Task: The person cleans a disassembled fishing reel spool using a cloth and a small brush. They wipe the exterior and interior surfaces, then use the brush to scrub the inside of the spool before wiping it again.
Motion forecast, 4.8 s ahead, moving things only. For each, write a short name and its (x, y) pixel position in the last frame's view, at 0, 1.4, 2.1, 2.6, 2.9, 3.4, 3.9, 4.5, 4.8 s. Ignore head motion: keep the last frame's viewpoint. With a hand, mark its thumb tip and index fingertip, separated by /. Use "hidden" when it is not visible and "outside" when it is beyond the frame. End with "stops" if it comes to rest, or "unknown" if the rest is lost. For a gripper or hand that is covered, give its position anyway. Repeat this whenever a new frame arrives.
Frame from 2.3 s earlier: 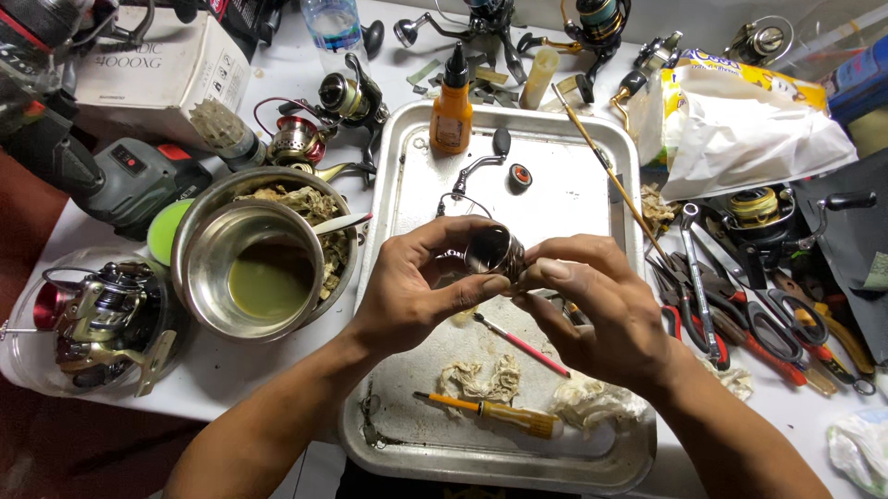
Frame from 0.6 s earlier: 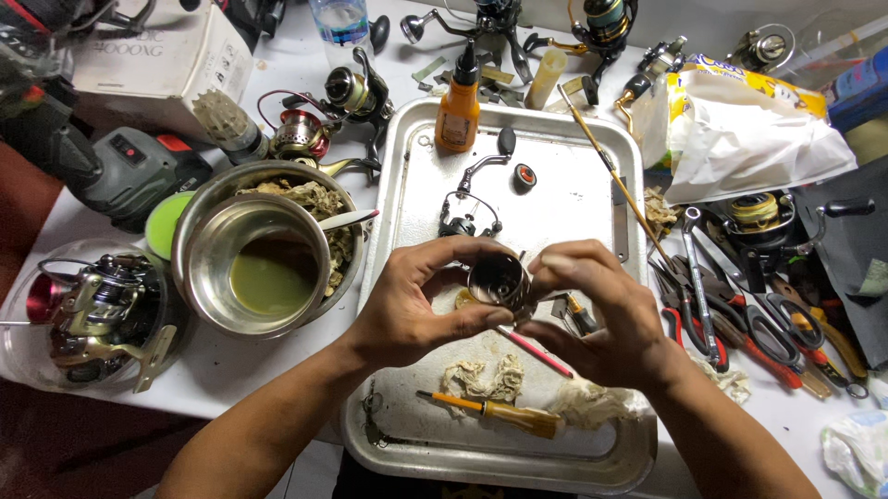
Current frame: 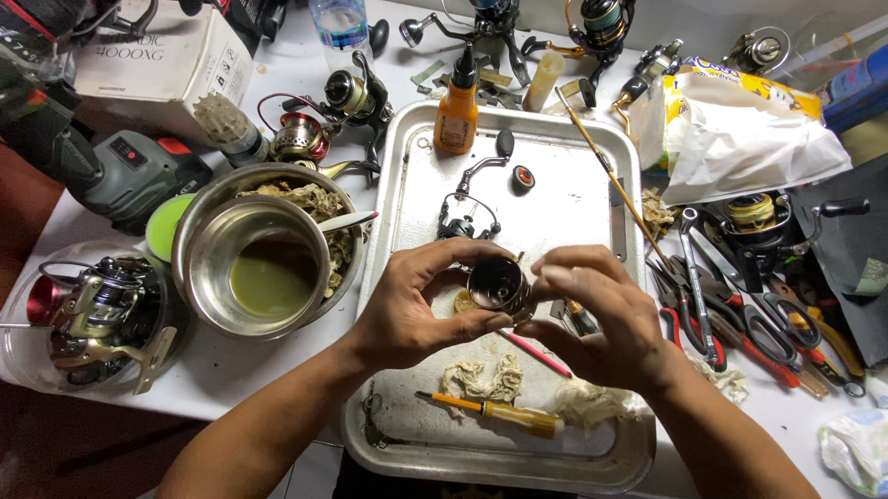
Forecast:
metal fishing reel spool: (498, 284) (516, 325) (536, 350) (528, 341) (529, 338) (520, 328) (518, 322) (513, 317) (505, 303)
stained white wiping cloth: (599, 402) (595, 397) (562, 330) (551, 317) (546, 311) (544, 310) (606, 305) (609, 321) (605, 327)
left hand: (506, 324)/(506, 259) (514, 369)/(510, 291) (533, 364)/(550, 328) (529, 348)/(542, 322) (531, 341)/(545, 323) (523, 340)/(529, 308) (515, 348)/(509, 312) (511, 341)/(502, 305) (509, 336)/(487, 278)
right hand: (519, 323)/(545, 271) (603, 399)/(604, 389) (568, 327)/(568, 301) (561, 317)/(559, 313) (550, 300)/(562, 305) (556, 310)/(551, 306) (628, 303)/(619, 278) (620, 315)/(617, 308) (618, 324)/(613, 317)

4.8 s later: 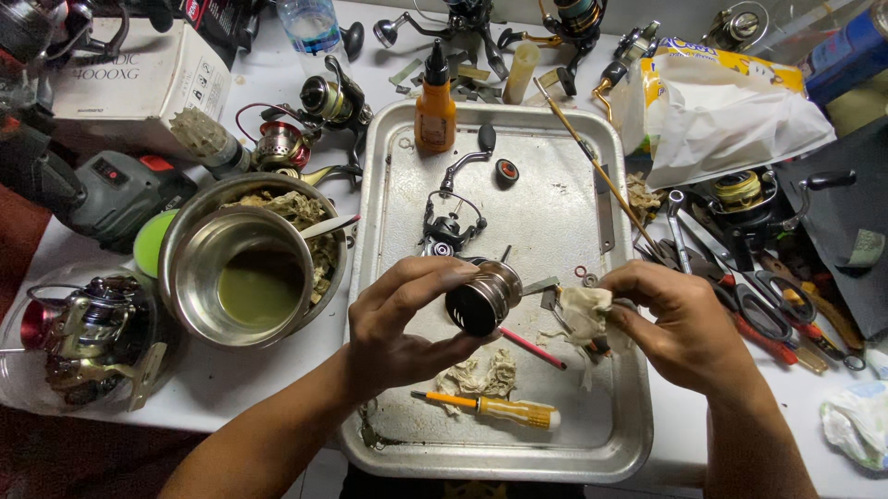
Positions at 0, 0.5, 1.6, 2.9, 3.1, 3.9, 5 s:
metal fishing reel spool: (483, 298) (475, 299) (486, 310) (477, 306) (465, 286) (483, 300) (497, 333)
stained white wiping cloth: (591, 315) (607, 330) (538, 333) (495, 272) (505, 300) (604, 403) (595, 395)
left hand: (490, 330)/(462, 274) (498, 343)/(451, 280) (507, 356)/(463, 299) (505, 329)/(459, 296) (494, 315)/(444, 283) (505, 337)/(458, 292) (522, 359)/(478, 326)
right hand: (606, 311)/(601, 304) (607, 313)/(599, 303) (550, 315)/(558, 318) (516, 281)/(523, 304) (529, 305)/(521, 311) (646, 407)/(611, 388) (522, 304)/(522, 335)

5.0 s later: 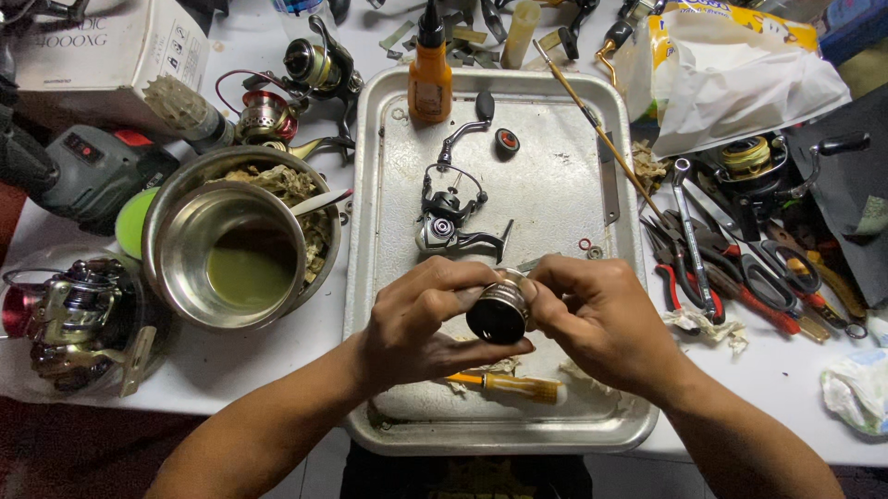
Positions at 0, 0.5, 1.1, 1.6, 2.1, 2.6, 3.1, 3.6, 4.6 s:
metal fishing reel spool: (501, 309) (488, 278) (474, 257) (484, 277) (492, 292) (496, 293) (494, 285) (497, 291) (485, 277)
small grey-green abrasive strip: hidden hidden (530, 271) (506, 248) (508, 252) (506, 251) (511, 247) (503, 245) (501, 240)
left hand: (528, 336)/(482, 303) (517, 310)/(469, 274) (495, 287)/(450, 251) (517, 306)/(472, 268) (520, 315)/(482, 281) (521, 313)/(493, 274) (516, 304)/(492, 257) (516, 313)/(495, 266) (509, 301)/(476, 249)
right hand: (526, 278)/(526, 311) (534, 281)/(508, 278) (553, 271)/(545, 260) (512, 260)/(519, 262) (518, 264)/(518, 274) (521, 260)/(525, 269) (527, 259)/(520, 260) (519, 250)/(523, 262) (518, 243)/(508, 250)

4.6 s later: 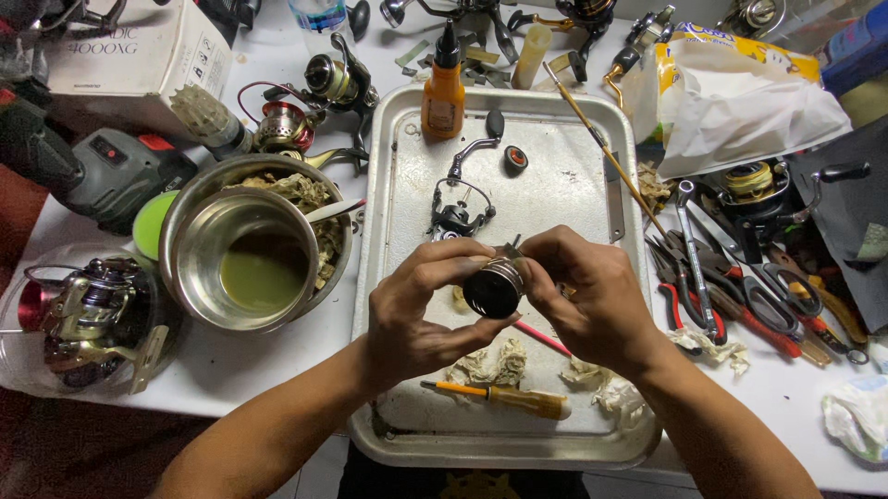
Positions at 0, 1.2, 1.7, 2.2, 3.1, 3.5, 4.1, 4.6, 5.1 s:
metal fishing reel spool: (494, 287) (495, 295) (500, 300) (500, 300) (478, 264) (480, 272) (468, 254) (471, 261) (477, 269)
small grey-green abrasive strip: (511, 252) (514, 258) (512, 260) (513, 262) (531, 261) (519, 274) (511, 296) (505, 314) (509, 327)
left hand: (517, 312)/(486, 260) (517, 323)/(491, 275) (518, 325)/(496, 284) (517, 325)/(493, 281) (488, 299)/(463, 237) (495, 305)/(466, 245) (487, 278)/(457, 242) (480, 279)/(461, 245) (485, 292)/(467, 249)
right hand: (525, 256)/(516, 263) (528, 267)/(519, 271) (524, 259)/(525, 271) (528, 263)/(521, 268) (541, 283)/(541, 257) (520, 285)/(512, 266) (510, 289)/(494, 268) (503, 304)/(492, 285) (501, 311)/(496, 299)

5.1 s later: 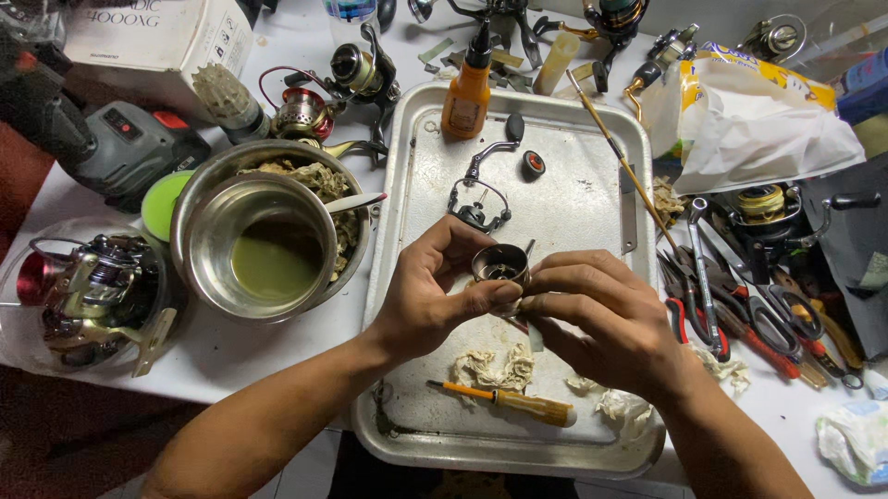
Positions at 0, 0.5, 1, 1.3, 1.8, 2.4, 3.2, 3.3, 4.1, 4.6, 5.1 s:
small grey-green abrasive strip: (534, 333) (537, 341) (529, 320) (525, 331) (545, 331) (542, 336) hidden hidden (568, 298) (538, 311) (535, 316)
left hand: (509, 295)/(491, 251) (510, 302)/(495, 256) (512, 293)/(491, 251) (511, 293)/(490, 250) (506, 294)/(490, 250) (515, 302)/(497, 255) (519, 296)/(494, 242) (522, 301)/(500, 235) (512, 270)/(523, 240) (519, 288)/(526, 240) (515, 292)/(523, 246)
right hand: (527, 316)/(522, 303) (525, 324)/(526, 315) (526, 318)/(532, 298) (522, 316)/(530, 309) (539, 326)/(526, 302) (523, 312)/(522, 306) (537, 285)/(529, 282) (539, 281)/(535, 277) (525, 292)/(530, 240) (530, 297)/(515, 274) (529, 306)/(534, 285)

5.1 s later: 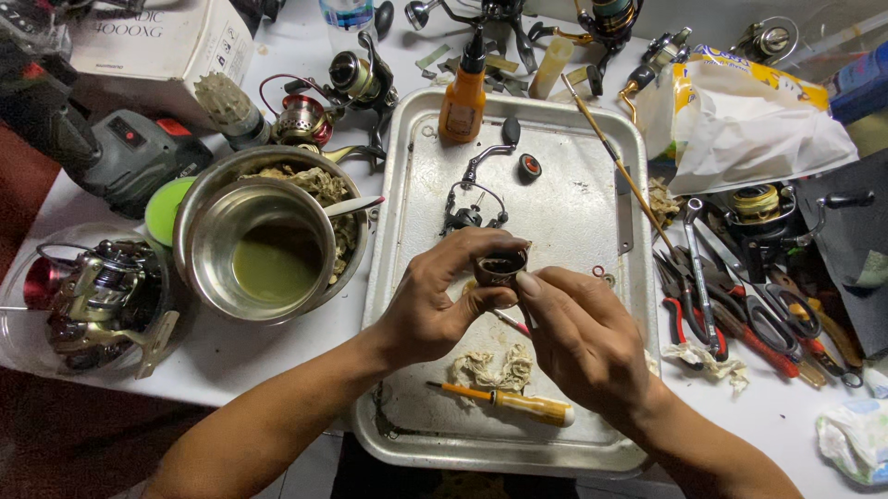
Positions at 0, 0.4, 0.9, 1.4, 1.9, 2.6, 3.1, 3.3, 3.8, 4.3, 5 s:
small grey-green abrasive strip: (530, 316) hidden hidden hidden hidden hidden hidden hidden (585, 322) (578, 321) (581, 328)
left hand: (510, 292)/(518, 247) (510, 296)/(520, 250) (511, 289)/(516, 238) (512, 319)/(524, 258) (515, 315)/(521, 257) (516, 306)/(517, 246) (513, 303)/(517, 247) (510, 300)/(517, 249) stops
right hand: (525, 306)/(528, 285) (524, 305)/(533, 286) (542, 304)/(532, 267) (556, 296)/(553, 286) (536, 314)/(524, 283) (534, 303)/(526, 279) (545, 304)/(534, 290) (531, 321)/(525, 308) (534, 309)/(528, 299) (519, 306)/(522, 298) (515, 307)/(520, 298)

